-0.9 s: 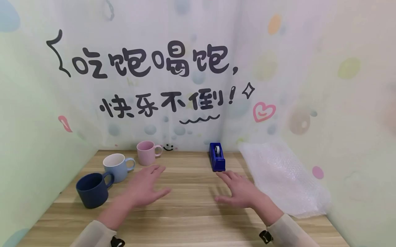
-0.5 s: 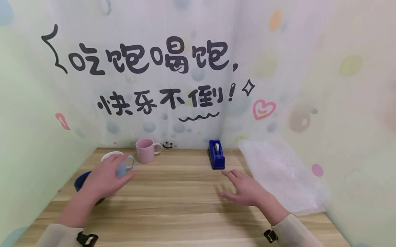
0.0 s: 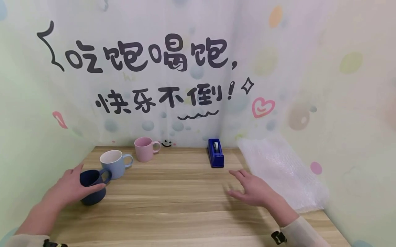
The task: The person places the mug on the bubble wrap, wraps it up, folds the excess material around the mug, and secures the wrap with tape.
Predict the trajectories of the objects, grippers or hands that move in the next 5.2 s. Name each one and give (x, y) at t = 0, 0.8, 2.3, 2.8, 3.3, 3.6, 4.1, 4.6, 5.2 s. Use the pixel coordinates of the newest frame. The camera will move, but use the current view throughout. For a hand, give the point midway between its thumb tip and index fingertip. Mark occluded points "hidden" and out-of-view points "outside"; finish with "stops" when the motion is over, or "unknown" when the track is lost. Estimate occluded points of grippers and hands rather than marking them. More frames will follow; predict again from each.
bubble wrap sheet: (282, 174) (282, 172) (245, 160) (204, 171) (195, 189) (191, 195) stops
left hand: (92, 173) (91, 177) (137, 162) (148, 158) (167, 181) (165, 197) (164, 199) (164, 196) (106, 164)
right hand: (229, 181) (260, 179) (241, 173) (225, 192) (221, 207) (217, 206) (218, 196) stops

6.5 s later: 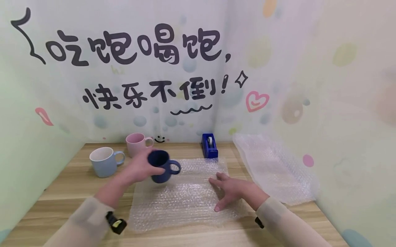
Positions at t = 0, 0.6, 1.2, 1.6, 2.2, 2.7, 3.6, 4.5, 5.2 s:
dark blue mug: (160, 167) (186, 174) stops
left hand: (162, 162) (187, 169) (188, 170) (188, 171) (188, 172) (188, 173) (189, 173) (178, 168) (149, 161)

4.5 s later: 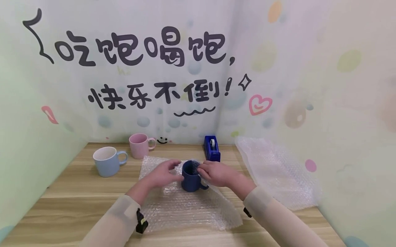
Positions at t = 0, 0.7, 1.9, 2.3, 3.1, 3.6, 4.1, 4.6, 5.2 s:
bubble wrap sheet: (186, 196) (184, 194) (187, 198) (191, 198) (194, 198) (196, 199) (198, 199) (196, 200) (201, 194)
left hand: (181, 169) (152, 161) (182, 174) (184, 175) (184, 173) (188, 177) stops
right hand: (198, 172) (199, 172) (198, 172) (199, 172) (198, 171) (197, 171) (196, 170) (193, 187) (189, 237)

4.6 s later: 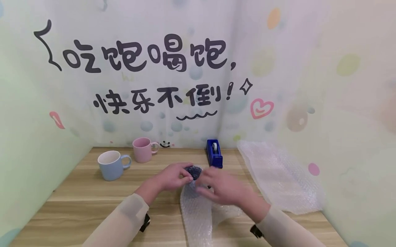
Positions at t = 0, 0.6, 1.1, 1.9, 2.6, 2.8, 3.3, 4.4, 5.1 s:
bubble wrap sheet: (198, 203) (203, 197) (201, 191) (198, 184) (196, 184) (196, 184) (195, 186) (197, 185) (200, 191)
left hand: (192, 179) (191, 180) (191, 180) (190, 180) (188, 165) (190, 172) (187, 179) (191, 183) (183, 178)
right hand: (195, 190) (192, 240) (191, 223) (190, 165) (199, 168) (198, 177) (194, 182) (196, 173) (202, 175)

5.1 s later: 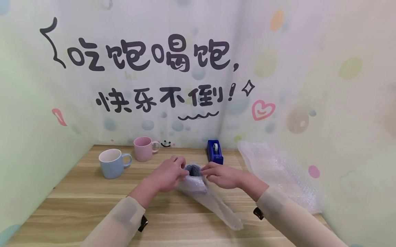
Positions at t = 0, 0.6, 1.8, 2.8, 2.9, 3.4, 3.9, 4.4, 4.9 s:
bubble wrap sheet: (201, 191) (197, 191) (196, 190) (194, 191) (194, 190) (195, 180) stops
left hand: (184, 177) (188, 169) (190, 174) (191, 176) (191, 176) (195, 171) (186, 173) (187, 163) (191, 172)
right hand: (203, 175) (200, 179) (202, 181) (201, 213) (200, 210) (197, 174) (195, 172) (195, 168) (194, 181)

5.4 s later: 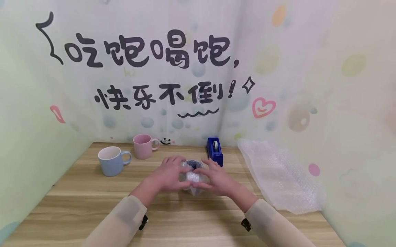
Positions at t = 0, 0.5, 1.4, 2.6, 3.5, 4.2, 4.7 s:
strip of clear tape: hidden hidden hidden (216, 147) (217, 150) (217, 153) (217, 155)
right hand: (193, 179) (193, 180) (219, 149) (215, 149) (216, 154) (220, 158) (219, 161)

